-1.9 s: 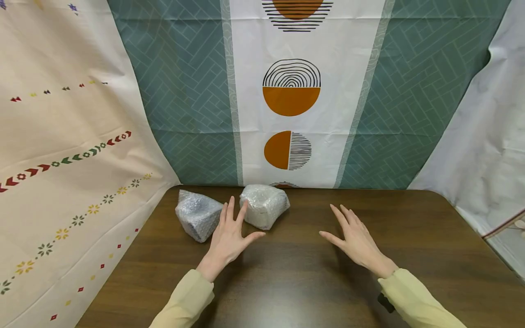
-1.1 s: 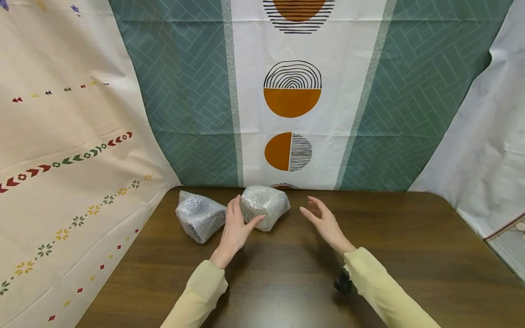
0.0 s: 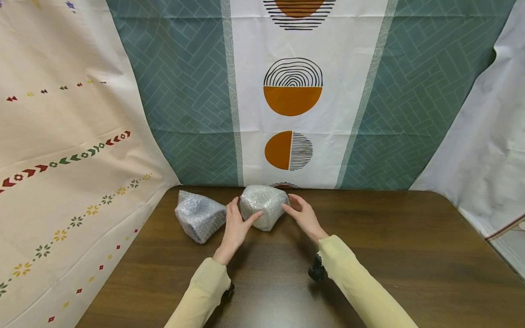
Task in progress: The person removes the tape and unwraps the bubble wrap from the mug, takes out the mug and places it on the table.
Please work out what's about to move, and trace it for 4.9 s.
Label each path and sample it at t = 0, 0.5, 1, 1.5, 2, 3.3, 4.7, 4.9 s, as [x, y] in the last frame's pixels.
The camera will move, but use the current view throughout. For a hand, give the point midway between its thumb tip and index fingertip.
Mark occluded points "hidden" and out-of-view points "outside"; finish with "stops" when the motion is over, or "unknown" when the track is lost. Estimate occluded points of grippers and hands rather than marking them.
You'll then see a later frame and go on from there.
white mug in bubble wrap: [264, 207] [264, 207] [264, 208] [265, 209] [268, 212] [278, 218] [282, 219] [283, 220]
left hand: [246, 204] [247, 206] [251, 206] [252, 210] [255, 214] [262, 220] stops
right hand: [283, 200] [281, 201] [283, 202] [285, 205] [289, 209] [300, 216] [295, 210] [296, 210]

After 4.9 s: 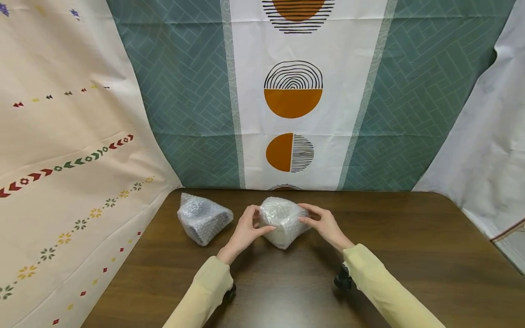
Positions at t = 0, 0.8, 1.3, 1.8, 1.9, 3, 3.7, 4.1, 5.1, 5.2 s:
white mug in bubble wrap: [284, 221] [295, 227] [301, 228] [305, 229] stops
left hand: [266, 219] [277, 225] [283, 227] [287, 228] [288, 228] [291, 228] [291, 228] [290, 227] [285, 235] [286, 237]
right hand: [298, 212] [310, 218] [316, 220] [321, 221] [321, 221] [323, 220] [314, 220] stops

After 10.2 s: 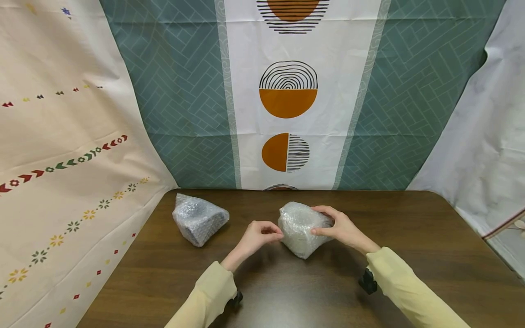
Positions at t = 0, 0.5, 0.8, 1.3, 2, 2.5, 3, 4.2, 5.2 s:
left hand: [280, 237] [279, 231] [279, 227] [280, 222] [287, 221] stops
right hand: [310, 220] [310, 220] [310, 220] [310, 220] [310, 220] [310, 219] [310, 219] [316, 210] [328, 205]

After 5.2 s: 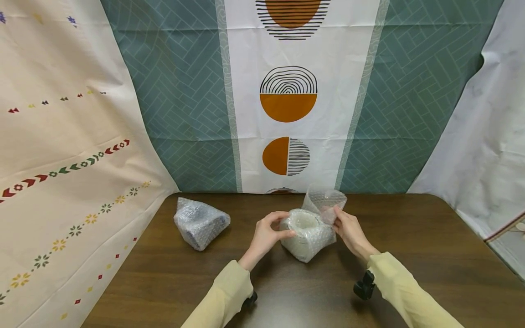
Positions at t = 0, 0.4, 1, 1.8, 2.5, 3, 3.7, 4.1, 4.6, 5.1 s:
right hand: [328, 207] [333, 209] [337, 210] [344, 213] [345, 216] [348, 212] [350, 210] [341, 211] [330, 214] [321, 221]

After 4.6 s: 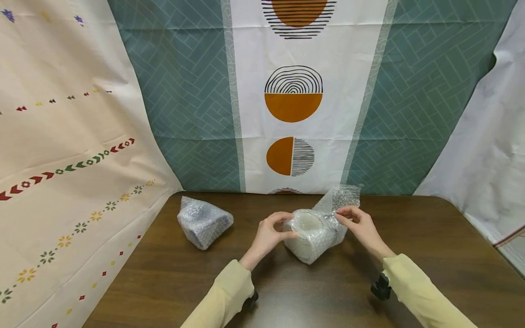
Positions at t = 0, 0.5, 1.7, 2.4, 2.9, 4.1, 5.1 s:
left hand: [293, 225] [293, 225] [293, 225] [292, 222] [289, 219] [287, 212] [283, 207]
right hand: [335, 215] [325, 223] [319, 230] stops

